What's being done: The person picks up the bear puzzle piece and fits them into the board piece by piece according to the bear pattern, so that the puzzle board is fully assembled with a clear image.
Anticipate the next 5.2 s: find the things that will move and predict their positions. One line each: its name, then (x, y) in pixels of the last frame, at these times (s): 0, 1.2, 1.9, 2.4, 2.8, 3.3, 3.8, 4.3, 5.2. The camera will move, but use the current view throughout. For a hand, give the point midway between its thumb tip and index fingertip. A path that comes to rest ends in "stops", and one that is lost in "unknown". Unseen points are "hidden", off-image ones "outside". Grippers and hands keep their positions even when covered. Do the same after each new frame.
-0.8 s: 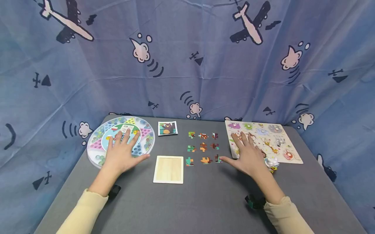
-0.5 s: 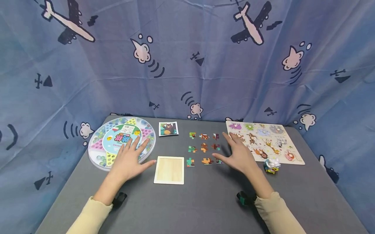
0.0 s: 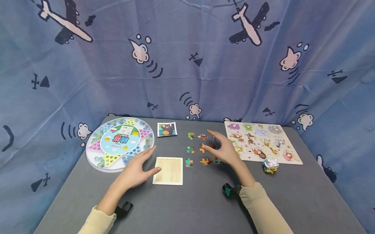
green corner jigsaw piece: (191, 135) (191, 135) (192, 135) (191, 135) (191, 136) (191, 134) (189, 135) (180, 146) (164, 160)
left hand: (165, 157) (167, 169) stops
right hand: (211, 139) (200, 134) (199, 135) (198, 136) (199, 135) (199, 134) (196, 136) (188, 146) (172, 160)

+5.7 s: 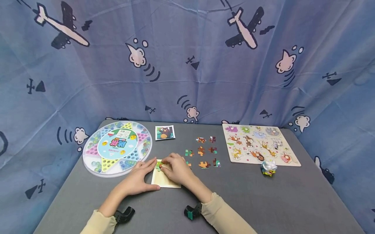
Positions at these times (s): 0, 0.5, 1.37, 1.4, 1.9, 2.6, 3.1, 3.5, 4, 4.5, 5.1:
right hand: (167, 165) (168, 165) (168, 164) (168, 164) (171, 161) (201, 137) (207, 139) (207, 139) (207, 139) (207, 139) (204, 142)

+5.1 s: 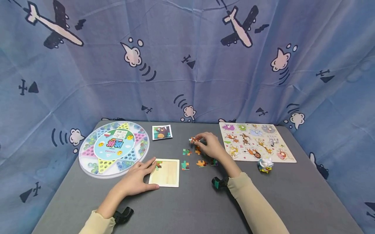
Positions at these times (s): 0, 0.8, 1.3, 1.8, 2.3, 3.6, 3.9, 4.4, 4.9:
brown and white jigsaw piece: (193, 140) (180, 151) (169, 163) stops
right hand: (201, 141) (187, 152) (176, 163) (173, 165) (173, 164) (173, 164) (173, 164) (179, 154) (208, 137)

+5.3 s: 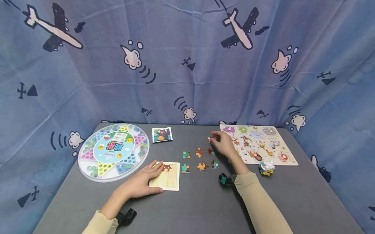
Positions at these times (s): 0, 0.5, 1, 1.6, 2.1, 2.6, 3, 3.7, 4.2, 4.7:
purple corner jigsaw piece: (211, 140) (211, 140) (210, 139) (210, 140) (210, 140) (208, 140) (199, 144) (178, 158) (173, 167) (173, 169)
right hand: (217, 136) (218, 137) (217, 138) (217, 140) (217, 139) (215, 139) (205, 144) (184, 158) (178, 167) (179, 168)

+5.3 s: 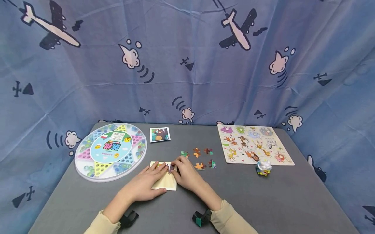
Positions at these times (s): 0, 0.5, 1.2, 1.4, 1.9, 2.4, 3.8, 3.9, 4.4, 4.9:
right hand: (177, 167) (178, 168) (178, 168) (178, 167) (178, 168) (178, 168) (191, 154) stops

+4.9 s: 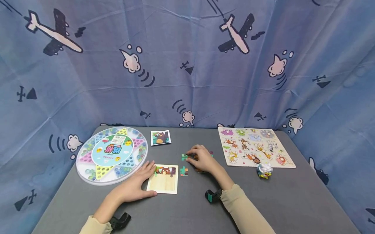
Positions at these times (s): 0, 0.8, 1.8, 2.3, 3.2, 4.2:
teal and brown edge jigsaw piece: (185, 157) (185, 156) (185, 155) (170, 166) (156, 176) (157, 177)
right hand: (192, 157) (192, 156) (192, 156) (177, 166) (164, 175) (164, 176)

